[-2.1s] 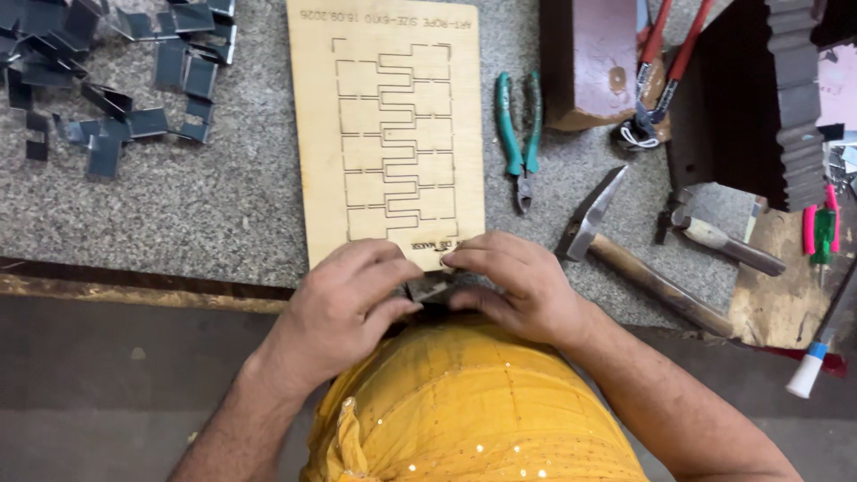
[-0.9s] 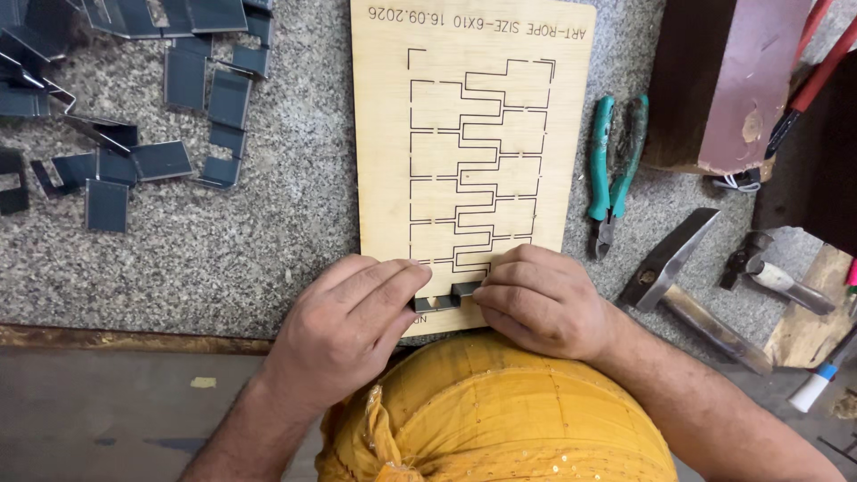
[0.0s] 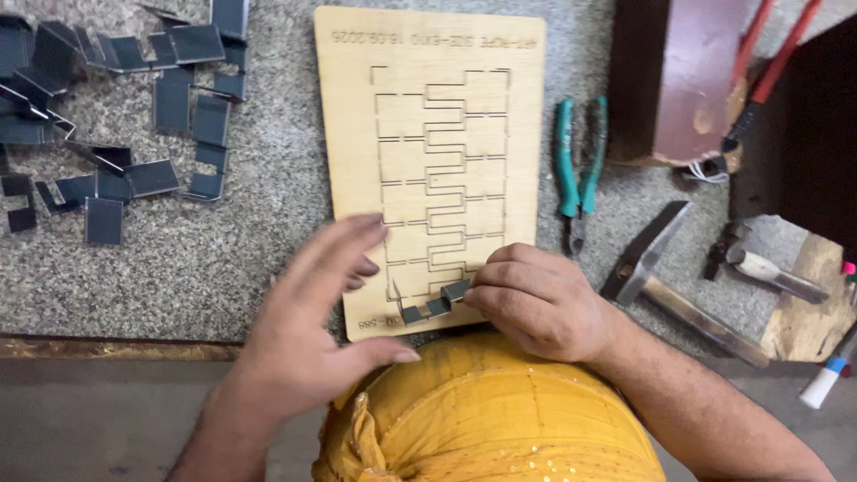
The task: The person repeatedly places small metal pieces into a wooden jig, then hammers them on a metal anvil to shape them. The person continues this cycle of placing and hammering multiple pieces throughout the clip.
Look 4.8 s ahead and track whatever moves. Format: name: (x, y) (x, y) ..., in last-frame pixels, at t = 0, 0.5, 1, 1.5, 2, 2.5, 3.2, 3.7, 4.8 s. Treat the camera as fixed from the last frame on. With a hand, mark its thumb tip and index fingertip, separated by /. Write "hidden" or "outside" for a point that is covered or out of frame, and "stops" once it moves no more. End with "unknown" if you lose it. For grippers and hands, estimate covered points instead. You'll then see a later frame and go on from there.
bent dark steel strip: (435, 305) (574, 352) (709, 317) (828, 266) (824, 243) (824, 243) (827, 232) (821, 240) (727, 204)
large wooden-handled cross-peen hammer: (678, 305) (678, 305) (611, 311) (843, 410) (838, 372) outside (818, 364) (824, 352) (736, 366)
left hand: (408, 355)/(381, 235) (559, 421)/(581, 319) (710, 372)/(716, 289) (832, 311)/(833, 248) (814, 275)/(827, 233) (821, 276)/(829, 233) (846, 290)/(825, 228) (815, 274)/(828, 232) (733, 261)/(710, 193)
right hand: (479, 301)/(472, 290) (636, 345)/(653, 343) (656, 366)/(677, 341) (800, 461)/(809, 431) (806, 456)/outside (825, 453)/outside (802, 445)/(840, 410) (800, 439)/outside (741, 431)/(806, 411)

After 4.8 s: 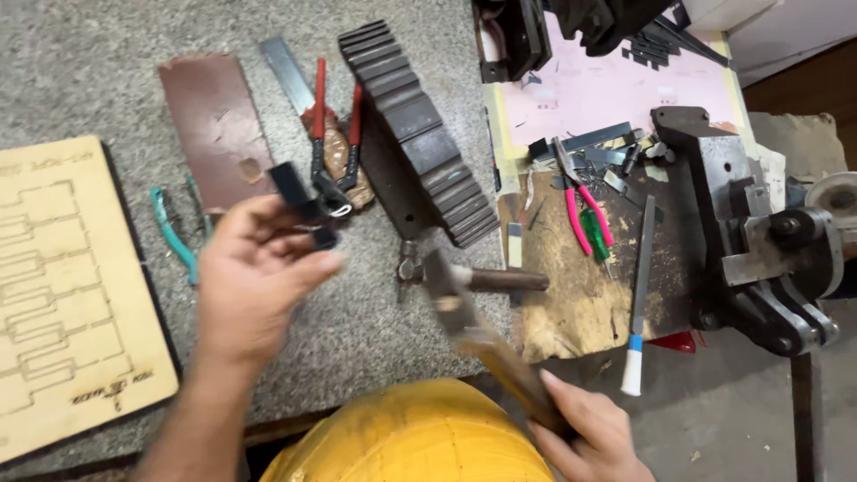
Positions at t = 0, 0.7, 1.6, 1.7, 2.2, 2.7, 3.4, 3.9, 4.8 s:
bent dark steel strip: (307, 212) outside (36, 409) (41, 403) (41, 396) (49, 396) (55, 401) (30, 412) (1, 454)
large wooden-handled cross-peen hammer: (493, 351) (387, 330) stops
left hand: (334, 258)/(304, 207) outside/(184, 471) (27, 436)/outside (29, 434)/(5, 382) (20, 426)/(8, 379) (21, 423)/(14, 379) (24, 424)/(27, 382) (20, 424)/(21, 382) outside
right hand: (538, 418)/(556, 374) outside (83, 391)/(51, 380) (86, 388)/(56, 379) (81, 393)/(50, 379) (93, 388)/(66, 378) (103, 384)/(76, 377) (58, 424)/(32, 401) (37, 454)/(12, 435)

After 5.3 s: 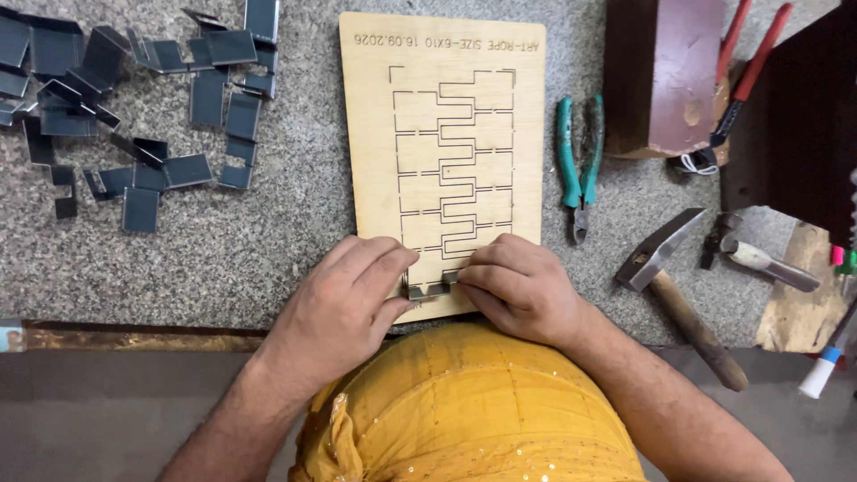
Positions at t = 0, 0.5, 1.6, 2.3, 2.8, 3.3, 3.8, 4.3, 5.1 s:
bent dark steel strip: (433, 288) (430, 282) (433, 284) (497, 300) (675, 282) (844, 259) outside stops
large wooden-handled cross-peen hammer: (676, 303) (676, 303) (676, 303) (676, 303) (625, 311) (844, 412) outside (834, 343) (842, 354)
left hand: (410, 309)/(412, 256) (403, 297)/(409, 258) (402, 297)/(410, 260) (482, 300)/(460, 272) (665, 263)/(669, 251) (844, 229)/(852, 216) (851, 229)/outside stops
right hand: (465, 290)/(464, 276) (464, 282)/(460, 268) (470, 279)/(466, 266) (527, 317)/(545, 322) (652, 357)/(679, 341) (770, 443)/(783, 412) (814, 431)/outside (822, 430)/outside (826, 438)/outside

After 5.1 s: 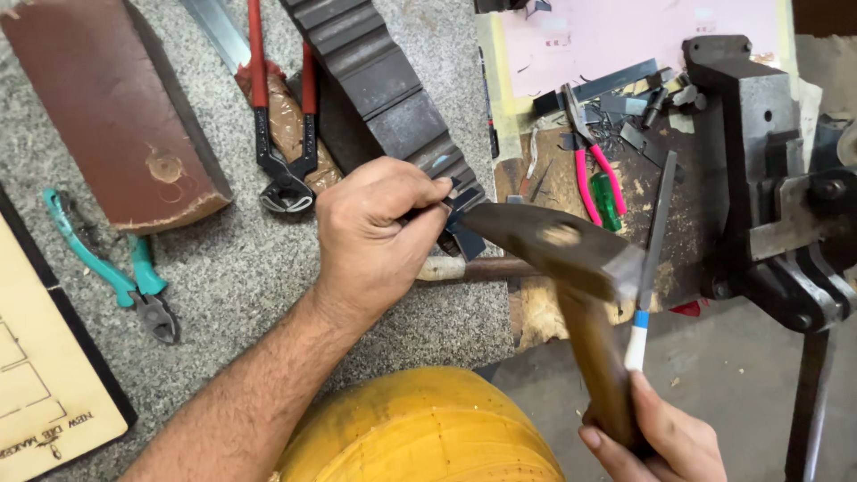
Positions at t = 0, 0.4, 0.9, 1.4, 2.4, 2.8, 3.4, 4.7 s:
bent dark steel strip: (458, 218) (462, 221) (433, 236) outside outside outside outside outside
large wooden-handled cross-peen hammer: (587, 321) (600, 341) (575, 364) (344, 338) (376, 332) stops
left hand: (441, 195)/(443, 189) (439, 195)/(441, 189) (407, 210)/(407, 196) outside outside outside outside outside
right hand: (590, 430)/(632, 375) (585, 433)/(641, 386) (590, 433)/(643, 403) (431, 385)/(412, 356) outside outside outside outside

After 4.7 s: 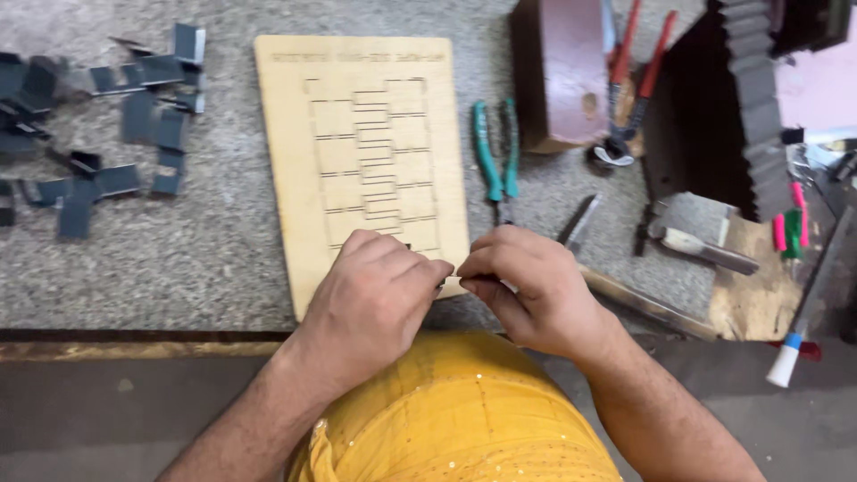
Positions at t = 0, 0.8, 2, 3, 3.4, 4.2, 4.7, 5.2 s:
bent dark steel strip: (446, 280) (576, 241) (730, 221) (737, 223) (739, 229) (419, 280) (375, 280) (349, 282)
large wooden-handled cross-peen hammer: (619, 291) (633, 332) (776, 322) (796, 356) (818, 343) (573, 280) (573, 265) (573, 265)
left hand: (435, 294)/(443, 274) (582, 266)/(570, 227) (736, 240)/(731, 206) (736, 243)/(739, 208) (744, 249)/(741, 214) (390, 299)/(408, 261) (354, 308)/(340, 249) (328, 302)/(315, 252)
right hand: (471, 284)/(469, 270) (710, 398)/(718, 365) (769, 409)/(831, 365) (777, 415)/(801, 383) (786, 420)/(854, 379) (605, 334)/(614, 293) (415, 274)/(416, 264) (396, 282)/(388, 272)

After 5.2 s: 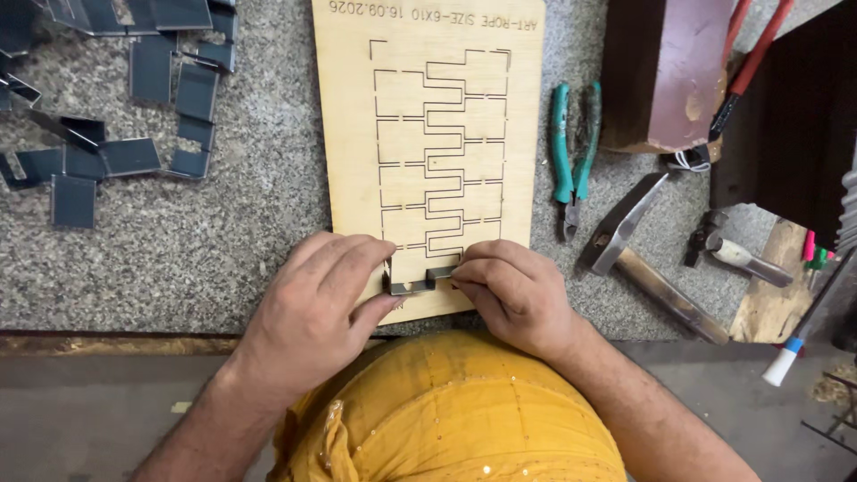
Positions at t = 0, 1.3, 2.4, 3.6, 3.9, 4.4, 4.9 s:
bent dark steel strip: (419, 283) (419, 280) (415, 283) (669, 217) (781, 157) (769, 157) (760, 158)
large wooden-handled cross-peen hammer: (648, 280) (648, 280) (648, 280) (641, 285) (595, 288) (794, 311) outside
left hand: (397, 304)/(392, 251) (386, 297)/(388, 258) (389, 299)/(399, 228) (643, 246)/(645, 234) (769, 174)/(771, 152) (757, 167)/(758, 139) (749, 171)/(749, 153)
right hand: (463, 282)/(461, 274) (469, 279)/(468, 254) (456, 280)/(445, 274) (635, 312)/(676, 291) (620, 349)/(638, 327) (771, 356)/(812, 322) (839, 288)/outside

